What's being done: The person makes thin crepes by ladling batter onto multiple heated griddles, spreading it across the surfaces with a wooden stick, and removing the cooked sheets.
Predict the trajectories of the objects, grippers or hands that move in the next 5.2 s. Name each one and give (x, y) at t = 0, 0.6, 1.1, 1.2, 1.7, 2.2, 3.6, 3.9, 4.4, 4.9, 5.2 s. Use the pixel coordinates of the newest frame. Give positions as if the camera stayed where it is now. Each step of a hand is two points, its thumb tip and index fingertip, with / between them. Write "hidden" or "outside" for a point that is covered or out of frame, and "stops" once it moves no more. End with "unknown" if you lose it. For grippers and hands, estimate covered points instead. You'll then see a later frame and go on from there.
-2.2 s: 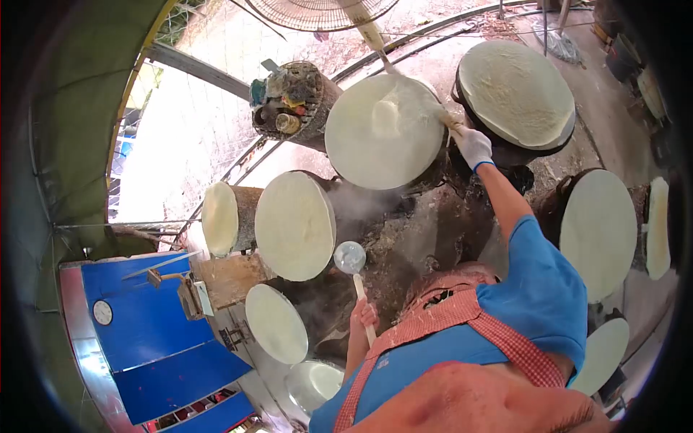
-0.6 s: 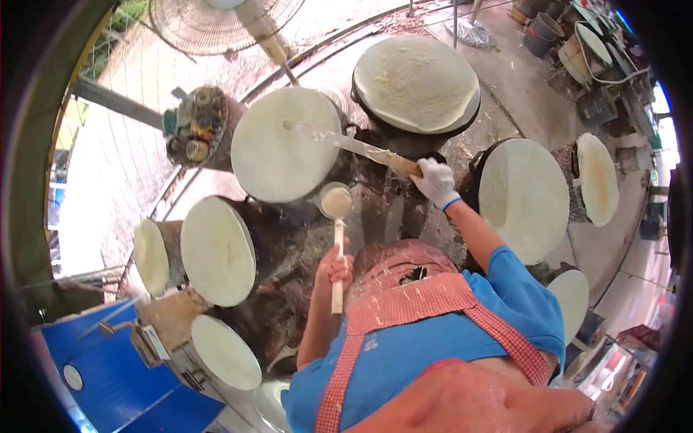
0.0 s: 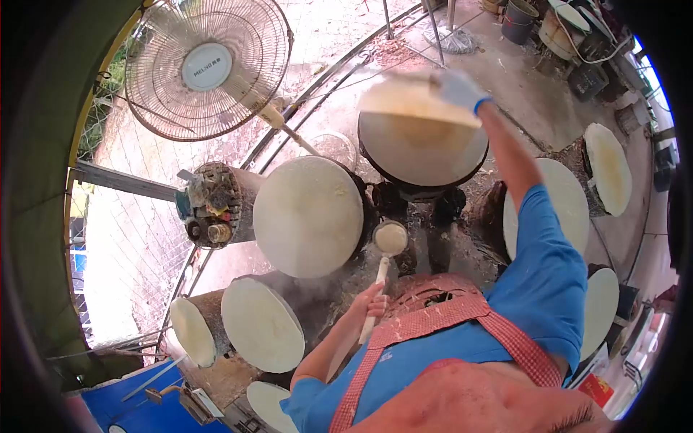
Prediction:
metal ladle with pale handle: (382, 273) (448, 268) (486, 275) (482, 274) (431, 364) outside outside outside (362, 401) (402, 143) (409, 109)
long flat wooden stick: (417, 79) (650, 146) (638, 218) (644, 212) (505, 142) outside outside outside (401, 356) (490, 156) (480, 141)
large thin round crepe: (417, 103) (606, 108) (609, 170) stops
left hand: (378, 283)/(386, 279) (438, 280)/(454, 278) (476, 285)/(491, 280) (473, 288)/(487, 282) (435, 366)/(442, 359) outside outside outside (363, 401)/(364, 408) (417, 158)/(401, 144) (410, 128)/(403, 105)
right hand: (435, 86)/(437, 85) (636, 147)/(635, 142) (617, 213)/(613, 217) (623, 212)/(619, 219) (518, 176)/(516, 173) outside/(345, 429) outside outside (448, 344)/(446, 335) (528, 213)/(530, 201) (500, 183)/(501, 173)

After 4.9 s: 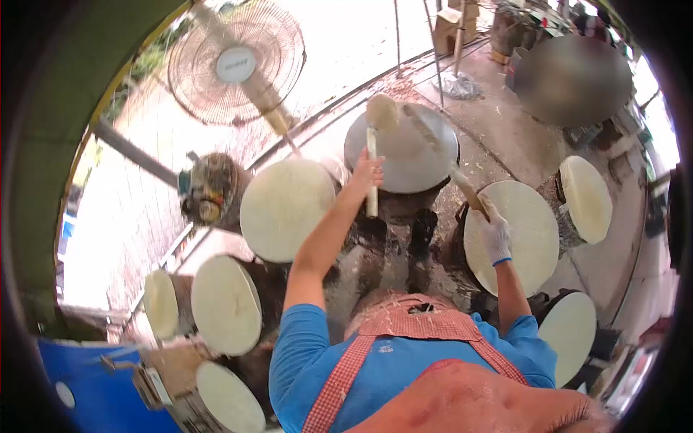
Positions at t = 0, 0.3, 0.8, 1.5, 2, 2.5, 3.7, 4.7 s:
metal ladle with pale handle: (372, 146) (388, 126) (353, 115) (325, 185) (315, 214) (311, 222) (293, 257) (272, 274)
long flat wooden stick: (444, 158) (443, 154) (419, 139) (402, 141) (407, 140) (421, 112) (435, 185) (423, 184)
left hand: (383, 159)/(372, 149) (386, 142)/(384, 123) (355, 136)/(344, 114) (323, 209)/(319, 188) (324, 230)/(311, 217) (326, 241)/(313, 231) (307, 275)/(294, 265) (271, 299)/(277, 280)
right hand: (479, 210)/(483, 201) (459, 191)/(461, 183) (424, 163)/(426, 161) (412, 170)/(410, 170) (441, 161)/(437, 162) (440, 138)/(437, 141) (482, 195)/(479, 197) (430, 223)/(433, 222)

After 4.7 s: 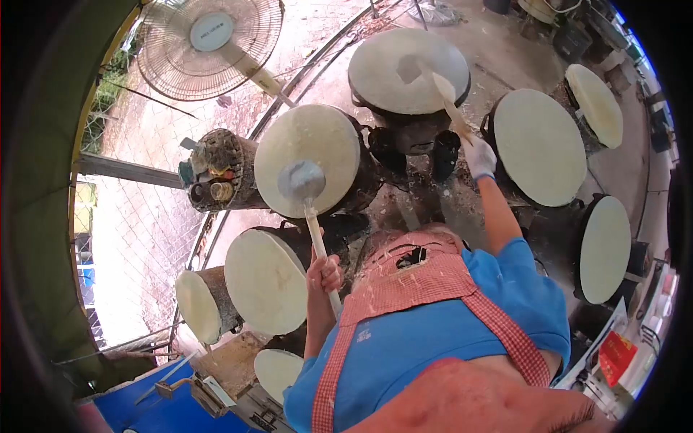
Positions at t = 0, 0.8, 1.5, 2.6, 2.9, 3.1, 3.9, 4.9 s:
metal ladle with pale handle: (314, 227) (342, 199) (341, 206) (354, 111) (391, 102) (367, 144) (385, 328) (392, 374)
long flat wooden stick: (445, 100) (454, 82) (413, 77) (456, 97) (430, 110) (415, 108) (327, 267) (157, 246)
large thin round crepe: (265, 280) (265, 280) (265, 280) (265, 280) (265, 280) (265, 280) (265, 280) (203, 265)
left hand: (321, 256)/(320, 233) (343, 218)/(345, 205) (341, 222)/(343, 211) (356, 113)/(354, 123) (403, 101)/(398, 109) (372, 143)/(375, 148) (391, 329)/(392, 326) (402, 376)/(394, 370)
right hand: (462, 137)/(463, 137) (461, 100)/(463, 99) (446, 109)/(444, 106) (472, 118)/(475, 116) (455, 141)/(459, 140) (461, 153)/(465, 145) (360, 240)/(351, 229) (193, 232)/(190, 223)

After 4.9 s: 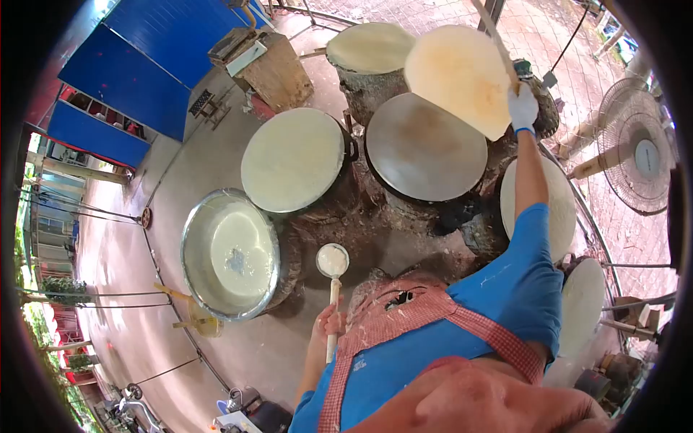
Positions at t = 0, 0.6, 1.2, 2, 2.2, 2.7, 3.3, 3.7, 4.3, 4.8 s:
metal ladle with pale handle: (334, 294) (306, 267) (298, 254) (244, 282) (212, 285) (228, 273) (182, 258) (108, 281) (227, 266) (410, 164)
long flat wooden stick: (495, 38) outside (429, 15) (279, 141) (229, 215) (232, 250) (216, 237) (140, 222) (289, 262) (498, 220)
large thin round crepe: (459, 80) (445, 56) (365, 34) (374, 47) stops
left hand: (331, 305)/(340, 297) (307, 278)/(312, 265) (299, 266)/(305, 253) (248, 291)/(248, 278) (218, 291)/(217, 284) (231, 271)/(230, 273) (185, 258)/(188, 262) (121, 289)/(116, 280) (225, 269)/(227, 270) (407, 173)/(412, 175)
right hand: (509, 88)/(516, 87) outside (409, 40)/(407, 41) (317, 130)/(320, 130) (252, 200)/(257, 192) (245, 244)/(253, 236) (239, 243)/(242, 231) (195, 236)/(198, 224) (325, 291)/(336, 283) (497, 285)/(510, 273)

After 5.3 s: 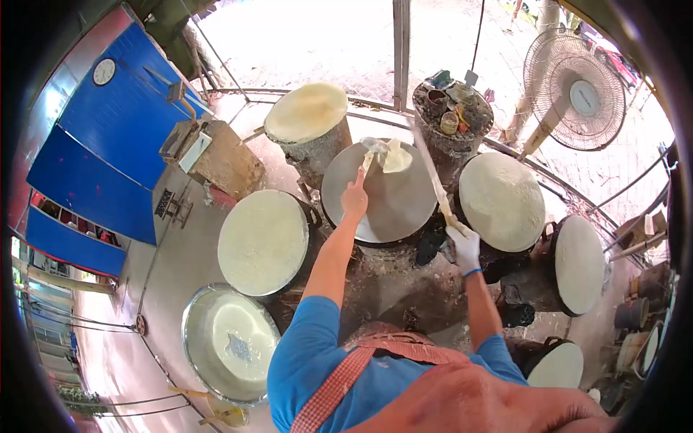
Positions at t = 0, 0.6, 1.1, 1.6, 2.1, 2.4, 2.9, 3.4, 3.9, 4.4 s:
metal ladle with pale handle: (367, 165) (315, 241) (312, 248) (319, 279) (323, 303) (325, 311) (324, 317) (325, 328) (308, 346) (300, 359)
long flat wooden stick: (430, 170) (423, 177) (378, 189) (409, 177) (399, 168) (410, 171) (365, 162) (380, 178) (430, 230) (393, 242)
left hand: (359, 189)/(357, 167) (320, 260)/(311, 240) (318, 273)/(306, 255) (332, 303)/(322, 292) (332, 318)/(328, 317) (333, 326)/(333, 324) (331, 332)/(333, 331) (335, 347)/(337, 338) (308, 353)/(308, 354) (299, 377)/(309, 362)
right hand: (444, 227)/(445, 218) (434, 212)/(434, 209) (399, 220)/(398, 218) (434, 200)/(431, 197) (423, 177)/(419, 179) (428, 180)/(422, 179) (409, 170)/(405, 171) (408, 176)/(404, 179) (460, 285)/(460, 280) (404, 282)/(407, 279)

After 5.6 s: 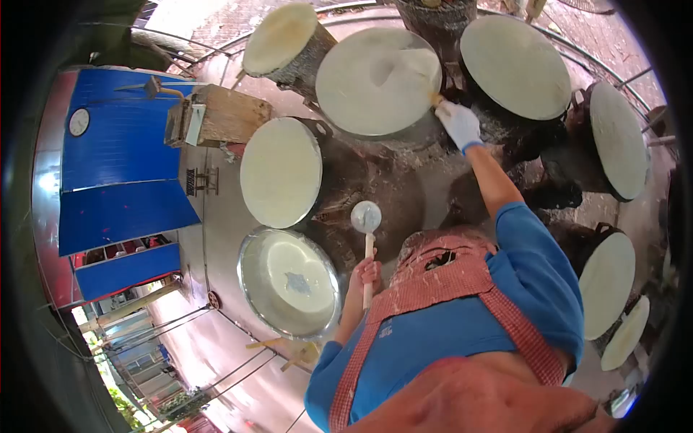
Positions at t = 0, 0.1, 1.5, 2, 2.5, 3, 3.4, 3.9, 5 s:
metal ladle with pale handle: (369, 246) (370, 240) (335, 185) (361, 135) (398, 204) (509, 275) (538, 275) (522, 250) (519, 245)
long flat wooden stick: (427, 84) (436, 120) (439, 69) (403, 115) (462, 200) (557, 341) (532, 342) (556, 299) hidden
large thin round crepe: (606, 285) (606, 285) (606, 285) (606, 285) (606, 285) (606, 285) (606, 285) (606, 285) (640, 277)
left hand: (369, 262)/(374, 256) (374, 257)/(380, 253) (338, 193)/(337, 206) (363, 133)/(369, 140) (392, 208)/(410, 200) (503, 267)/(511, 282) (535, 270)/(535, 283) (516, 246)/(522, 260) (512, 244)/(518, 251)
right hand: (445, 123)/(447, 116) (461, 143)/(463, 139) (461, 99)/(466, 97) (445, 152)/(446, 143) (476, 237)/(485, 224) (526, 360)/(529, 359) (492, 372)/(493, 376) (553, 347)/(564, 344) (658, 309)/(657, 310)

